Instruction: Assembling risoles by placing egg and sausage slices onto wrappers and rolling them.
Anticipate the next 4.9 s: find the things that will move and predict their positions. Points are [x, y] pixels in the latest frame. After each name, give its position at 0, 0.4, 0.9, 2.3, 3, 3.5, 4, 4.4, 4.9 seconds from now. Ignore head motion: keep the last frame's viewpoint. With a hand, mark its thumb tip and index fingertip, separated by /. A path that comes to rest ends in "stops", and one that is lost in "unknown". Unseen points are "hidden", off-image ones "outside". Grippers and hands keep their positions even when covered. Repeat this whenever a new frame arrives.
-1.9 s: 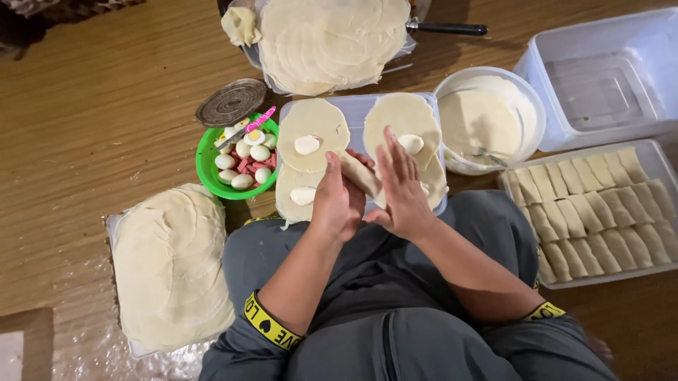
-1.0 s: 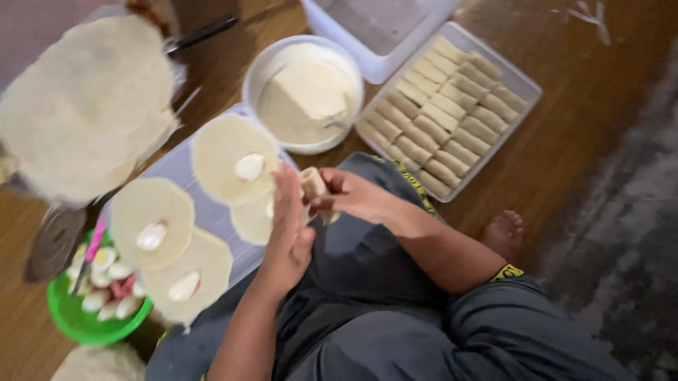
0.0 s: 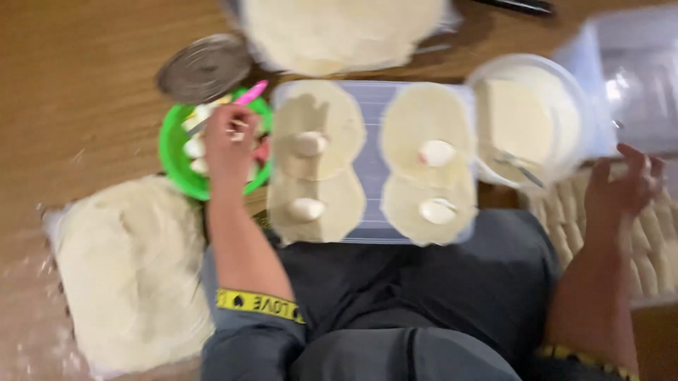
risole wrapper with egg filling: [316, 129] [297, 132] [296, 125] [310, 120] [304, 115] [304, 110] [307, 91] [314, 92] [320, 105]
left hand: [259, 129]/[255, 119] [288, 174]/[281, 170] [292, 170]/[285, 164] [303, 152]/[303, 142] [306, 142]/[306, 130] [310, 123]/[302, 110] [308, 84]/[301, 79] [310, 108]/[309, 86] [313, 116]/[310, 98]
right hand: [599, 168]/[611, 152] [316, 182]/[316, 177] [319, 162]/[318, 159] [350, 147]/[346, 141] [311, 144]/[309, 127] [319, 128]/[315, 118] [326, 91]/[316, 87] [324, 103]/[317, 86] [340, 116]/[332, 97]

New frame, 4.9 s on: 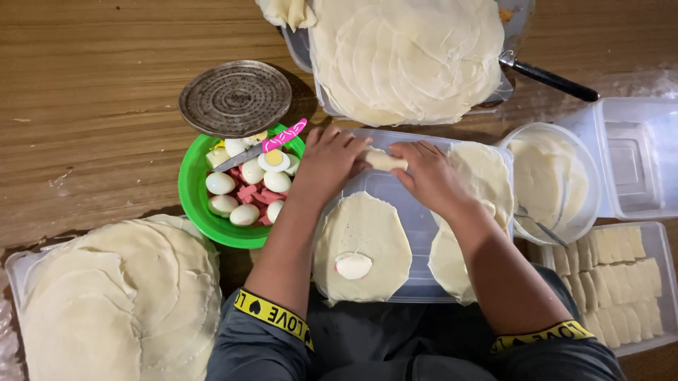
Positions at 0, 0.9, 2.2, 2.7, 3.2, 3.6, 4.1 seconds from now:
risole wrapper with egg filling: [382, 161] [445, 221] [571, 251] hidden hidden hidden hidden
risole wrapper with egg filling: [361, 250] [361, 250] [361, 250] [361, 250] [349, 256] [349, 253] [358, 254]
left hand: [364, 167]/[363, 148] [437, 234]/[441, 199] [285, 308]/[288, 287] [305, 290]/[299, 278] [321, 319]/[318, 305] [326, 277]/[324, 269] [307, 290]/[310, 280]
right hand: [397, 172]/[391, 153] [449, 308]/[480, 215] [567, 265]/[572, 258] [565, 238]/[567, 239] [361, 318]/[362, 304] [362, 276]/[362, 273] [341, 292]/[329, 285]

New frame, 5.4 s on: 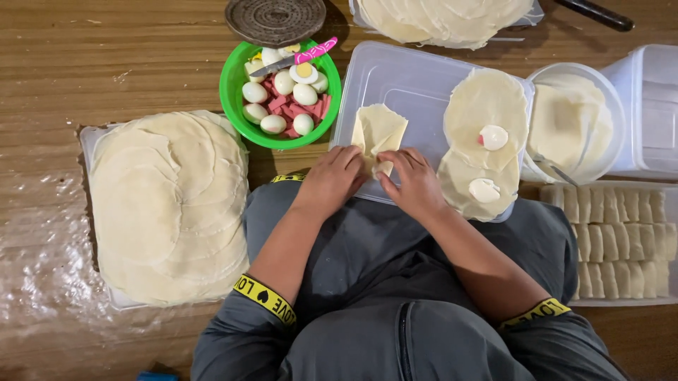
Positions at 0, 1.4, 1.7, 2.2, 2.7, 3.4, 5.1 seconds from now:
risole wrapper with egg filling: [379, 143] [378, 139] [383, 135] [386, 133] [395, 111] [458, 170] [598, 183]
left hand: [363, 174]/[360, 162] [364, 162]/[363, 140] [366, 129]/[363, 126] [369, 143]/[366, 128] [386, 122]/[384, 89] [427, 142]/[466, 140] unknown
right hand: [382, 174]/[381, 156] [384, 163]/[382, 148] [400, 139]/[397, 132] [392, 149]/[392, 128] [403, 131]/[408, 102] [463, 254]/[507, 157] [595, 191]/[603, 187]

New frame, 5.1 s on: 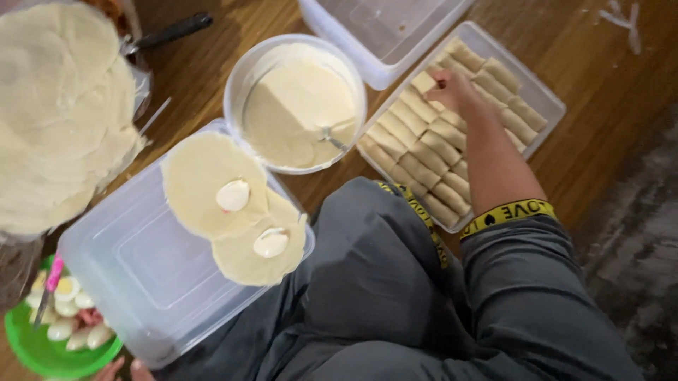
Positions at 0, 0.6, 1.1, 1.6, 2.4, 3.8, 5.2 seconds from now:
risole wrapper with egg filling: [215, 185] [215, 193] [214, 188] [214, 182] [204, 187] [215, 167] [200, 161]
right hand: [430, 98]/[435, 88] [267, 213]/[265, 208] [242, 185]/[242, 183] [228, 224]/[218, 213] [234, 202]/[228, 202] [230, 172]/[223, 162] [205, 167]/[185, 144]

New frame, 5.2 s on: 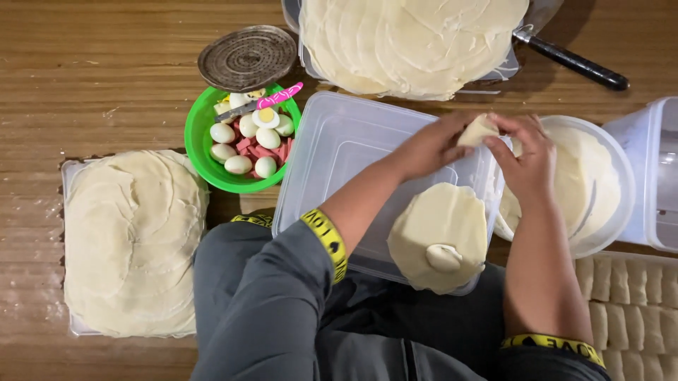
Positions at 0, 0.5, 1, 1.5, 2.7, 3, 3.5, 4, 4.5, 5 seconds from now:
risole wrapper with egg filling: [478, 132] [432, 151] [515, 194] [528, 205] [534, 207] [535, 207] [539, 205] [544, 206] [606, 217] outside
round dark metal lid: [247, 58] [247, 58] [247, 58] [254, 56] [218, 44] [250, 73] [251, 70] [253, 67] [247, 70] [247, 70]
left hand: [468, 151]/[478, 118] [431, 172]/[432, 144] [155, 118]/[143, 120] [237, 90]/[239, 74] [178, 73]/[184, 79] [212, 87]/[209, 88] [222, 92]/[221, 92] [221, 86]/[225, 90] [218, 115]/[212, 110] [259, 188]/[258, 181]
right hand: [481, 140]/[493, 114] [437, 178]/[460, 135] [516, 195]/[511, 165] [527, 206]/[525, 186] [531, 207]/[530, 189] [530, 205]/[531, 188] [534, 206]/[534, 186] [546, 205]/[543, 184] [608, 216]/[608, 203] [669, 249]/outside

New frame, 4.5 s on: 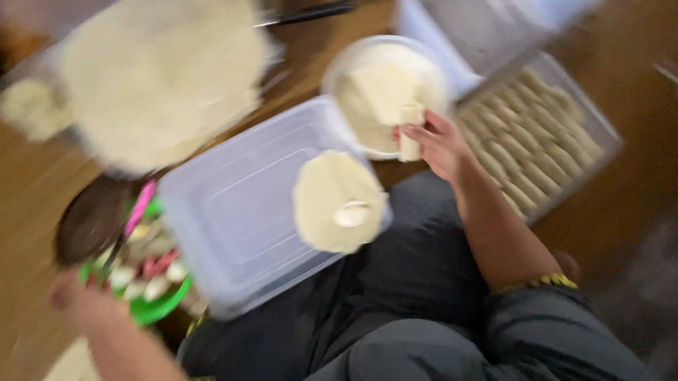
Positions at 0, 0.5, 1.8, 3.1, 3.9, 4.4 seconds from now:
risole wrapper with egg filling: [411, 132] [497, 95] hidden hidden hidden hidden
risole wrapper with egg filling: [338, 202] [338, 202] [292, 204] [304, 200] [301, 202] [299, 197]
left hand: [74, 281]/[65, 282] [149, 319]/[142, 314] [293, 233]/[288, 229] [322, 239]/[302, 218] [318, 237]/[306, 217] [331, 241]/[317, 216]
right hand: [410, 132]/[405, 121] [497, 106]/[508, 96] [305, 237]/[293, 230] [331, 216]/[329, 214] [322, 233]/[314, 220] [314, 192]/[321, 185]

